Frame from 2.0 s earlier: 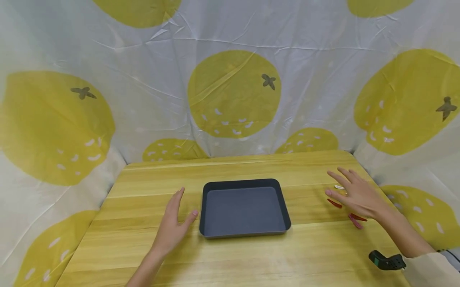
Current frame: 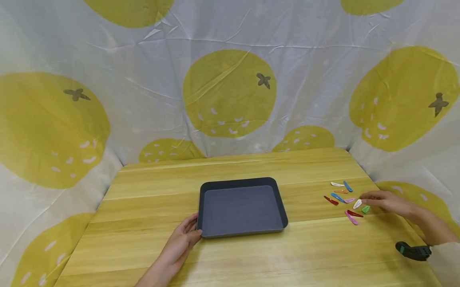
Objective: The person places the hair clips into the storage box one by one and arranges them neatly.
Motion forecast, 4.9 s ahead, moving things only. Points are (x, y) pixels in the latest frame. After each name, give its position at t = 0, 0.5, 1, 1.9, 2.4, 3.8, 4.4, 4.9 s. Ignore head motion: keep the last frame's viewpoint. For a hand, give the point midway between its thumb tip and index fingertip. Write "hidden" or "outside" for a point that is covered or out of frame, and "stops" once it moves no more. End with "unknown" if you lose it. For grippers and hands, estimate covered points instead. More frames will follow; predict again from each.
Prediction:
green hair clip: (367, 209) (366, 208) (366, 206) (355, 193) (326, 184) (261, 188) (233, 191) (216, 202)
right hand: (358, 199) (360, 207) (362, 207) (350, 195) (322, 185) (256, 184) (226, 187) (209, 197)

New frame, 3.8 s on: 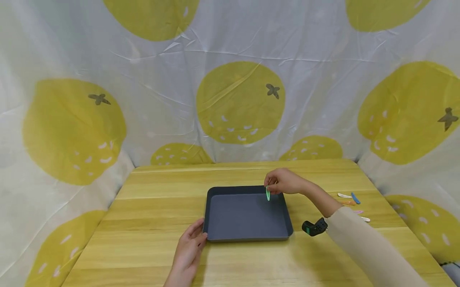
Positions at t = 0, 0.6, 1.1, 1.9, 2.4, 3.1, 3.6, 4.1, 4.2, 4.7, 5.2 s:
green hair clip: (268, 194) (240, 196) (223, 206) (215, 206) stops
right hand: (262, 189) (234, 191) (217, 201) (209, 204) (206, 206) (208, 203) (216, 197) (225, 191) (226, 191) (242, 187) (263, 184)

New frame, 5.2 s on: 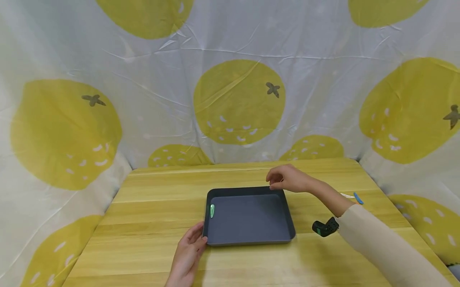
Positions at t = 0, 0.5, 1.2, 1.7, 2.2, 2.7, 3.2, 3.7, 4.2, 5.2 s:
pink hair clip: (363, 233) (363, 233) (363, 233) (363, 233) (363, 233) (356, 225) (351, 222) (333, 207) (308, 197) (274, 188)
right hand: (263, 186) (283, 188) (314, 193) (336, 209) (354, 228) (346, 220) (347, 219) (328, 205) (307, 199) (269, 190)

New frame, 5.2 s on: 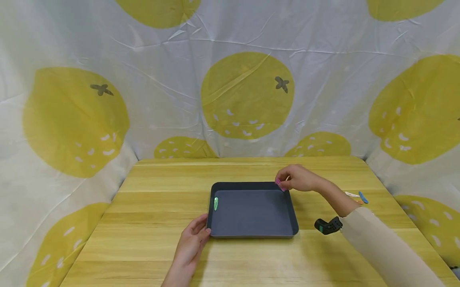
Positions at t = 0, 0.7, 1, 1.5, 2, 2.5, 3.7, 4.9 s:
pink hair clip: (280, 184) (263, 191) (252, 194) (236, 196) (228, 201) (223, 205) stops
right hand: (274, 186) (257, 188) (246, 192) (230, 193) (222, 199) (218, 202) (215, 201) (232, 194)

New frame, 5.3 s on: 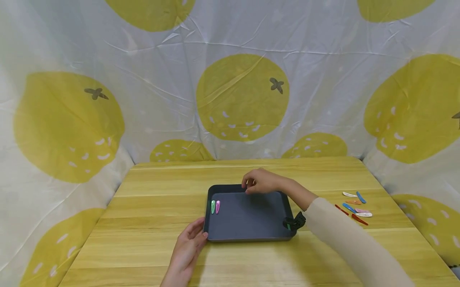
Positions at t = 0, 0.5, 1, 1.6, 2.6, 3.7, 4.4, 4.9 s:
red hair clip: (359, 219) (359, 219) (359, 219) (359, 219) (359, 219) (353, 214) (336, 196) (319, 193)
right hand: (240, 191) (257, 189) (278, 186) (299, 192) (342, 208) (345, 211) (331, 194) (312, 191)

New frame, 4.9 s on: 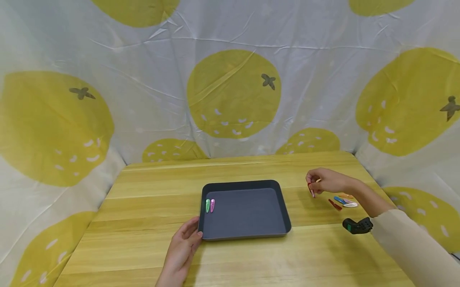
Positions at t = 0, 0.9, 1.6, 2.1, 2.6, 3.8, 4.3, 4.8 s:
red hair clip: (311, 190) (291, 190) (274, 193) (255, 197) (242, 199) (219, 206) stops
right hand: (306, 188) (287, 187) (269, 190) (249, 195) (236, 195) (214, 202) stops

